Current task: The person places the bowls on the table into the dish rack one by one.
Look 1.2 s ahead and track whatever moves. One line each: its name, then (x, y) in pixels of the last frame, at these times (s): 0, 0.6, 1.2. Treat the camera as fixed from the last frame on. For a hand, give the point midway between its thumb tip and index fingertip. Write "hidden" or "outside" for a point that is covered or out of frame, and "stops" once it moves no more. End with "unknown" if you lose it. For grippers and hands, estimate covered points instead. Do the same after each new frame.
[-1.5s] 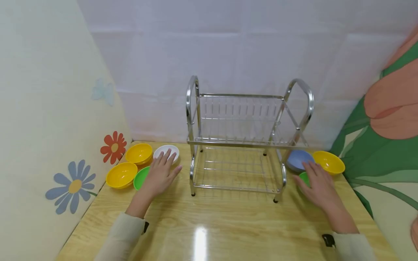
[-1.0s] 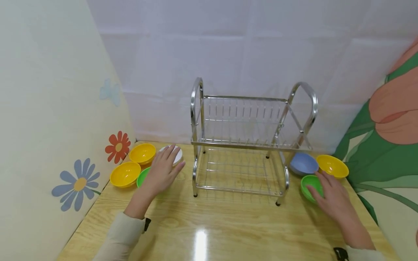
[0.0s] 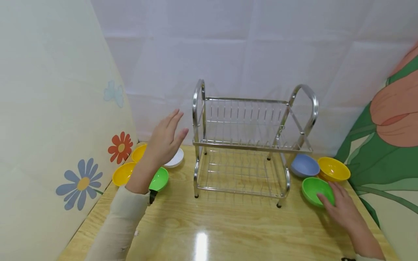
left hand: (186, 120) (197, 98) (208, 88)

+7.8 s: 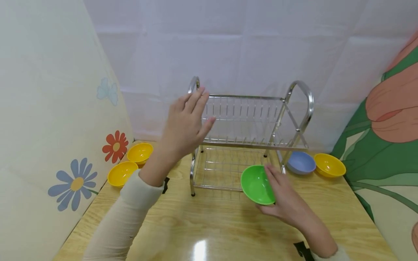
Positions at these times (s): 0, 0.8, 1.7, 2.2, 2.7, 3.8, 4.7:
green plastic bowl: (259, 185) (247, 186) (235, 190) (231, 190) (230, 189) (234, 186) (238, 187)
left hand: (212, 104) (231, 179) (231, 189) (229, 192) (228, 191) (232, 190) (237, 192)
right hand: (263, 188) (251, 190) (241, 193) (237, 194) (236, 193) (245, 177) (248, 173)

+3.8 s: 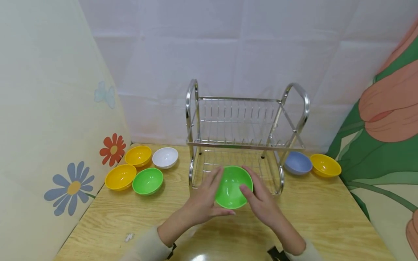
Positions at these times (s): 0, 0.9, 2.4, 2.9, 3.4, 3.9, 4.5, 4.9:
green plastic bowl: (233, 187) (237, 188) (238, 185) (234, 180) (228, 179) (223, 174) (217, 174) (214, 174)
left hand: (231, 191) (236, 192) (196, 161) (178, 129) (186, 106) (200, 95) (202, 90) (202, 89)
right hand: (243, 177) (246, 173) (243, 168) (238, 165) (231, 163) (225, 159) (217, 159) (213, 160)

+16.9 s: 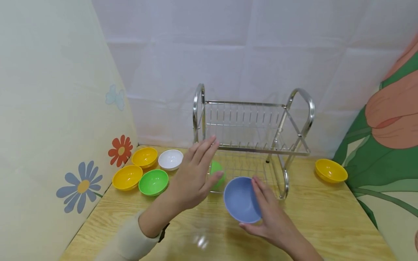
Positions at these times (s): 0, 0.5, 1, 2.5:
blue plastic bowl: (244, 200) (238, 201) (235, 200) (229, 206)
left hand: (222, 157) (225, 177) (225, 191) (227, 208)
right hand: (246, 205) (243, 205) (239, 205) (233, 210)

